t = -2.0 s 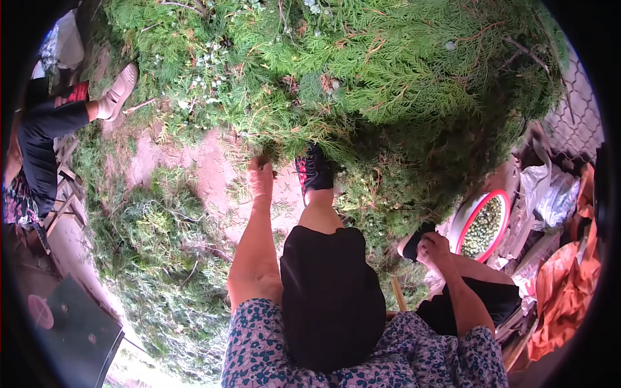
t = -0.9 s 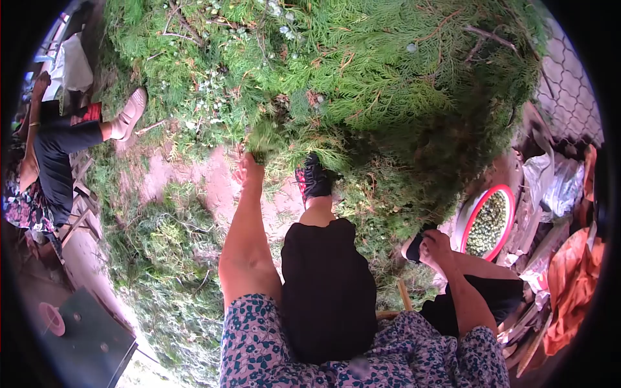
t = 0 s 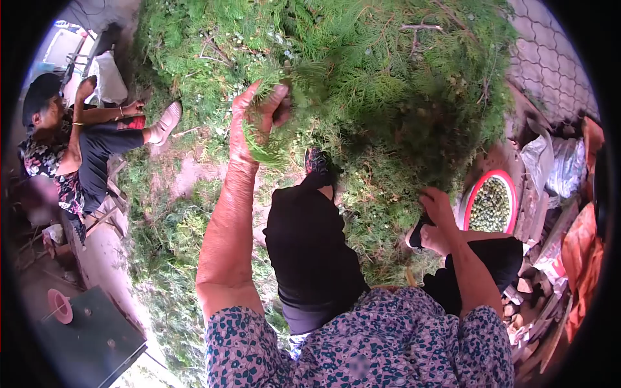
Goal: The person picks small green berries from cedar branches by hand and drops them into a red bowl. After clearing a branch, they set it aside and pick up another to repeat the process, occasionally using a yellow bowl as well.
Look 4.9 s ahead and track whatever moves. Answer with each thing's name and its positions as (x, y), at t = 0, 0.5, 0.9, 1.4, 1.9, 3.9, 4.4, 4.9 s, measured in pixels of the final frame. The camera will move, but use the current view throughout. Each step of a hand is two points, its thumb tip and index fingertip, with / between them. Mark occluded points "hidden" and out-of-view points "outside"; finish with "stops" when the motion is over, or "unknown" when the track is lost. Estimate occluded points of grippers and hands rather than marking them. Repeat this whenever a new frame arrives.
leafy green cedar sprig: (296, 109) (435, 149) (447, 177) (478, 197) (455, 215) (144, 374) hidden hidden
left hand: (286, 90)/(285, 90) (383, 94)/(402, 101) (414, 174)/(404, 159) (316, 267)/(328, 245) (370, 294)/(369, 272) (147, 360)/(151, 355) (442, 270)/(438, 258) (473, 253)/(480, 236)
right hand: (422, 200)/(421, 194) (429, 179)/(431, 146) (461, 209)/(456, 201) (503, 194)/(498, 187) (492, 198)/(491, 181) (470, 193)/(466, 187) (450, 243)/(421, 248) (459, 242)/(451, 235)

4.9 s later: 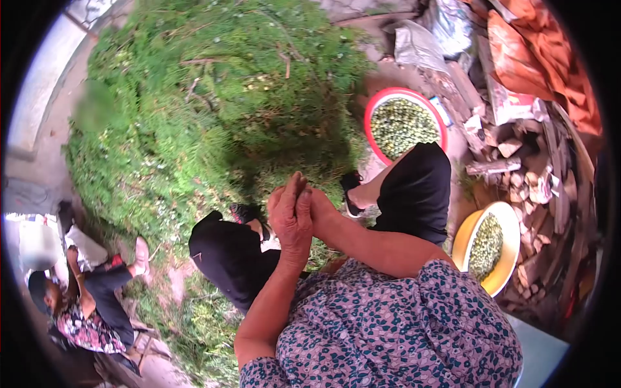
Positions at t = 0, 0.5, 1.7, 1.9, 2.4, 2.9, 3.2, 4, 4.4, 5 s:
forked cedar branch with pale stem end: hidden hidden hidden hidden (313, 216) (317, 210) (306, 193) (257, 82) (255, 83) (227, 112)
left hand: (308, 193)/(300, 177) (355, 187)/(347, 155) (165, 148)/(171, 143) (164, 151)/(171, 147) (160, 168)/(167, 162) (155, 171)/(162, 165) (162, 158)/(168, 153) (199, 133)/(205, 132) (190, 124)/(208, 123) (192, 123)/(193, 121)
right hand: (289, 197)/(281, 198) (337, 170)/(330, 160) (368, 129)/(371, 129) (317, 190)/(316, 189) (312, 243)/(301, 239) (314, 234)/(311, 235) (294, 200)/(292, 196) (258, 50)/(260, 54) (260, 54)/(255, 52) (236, 86)/(233, 88)

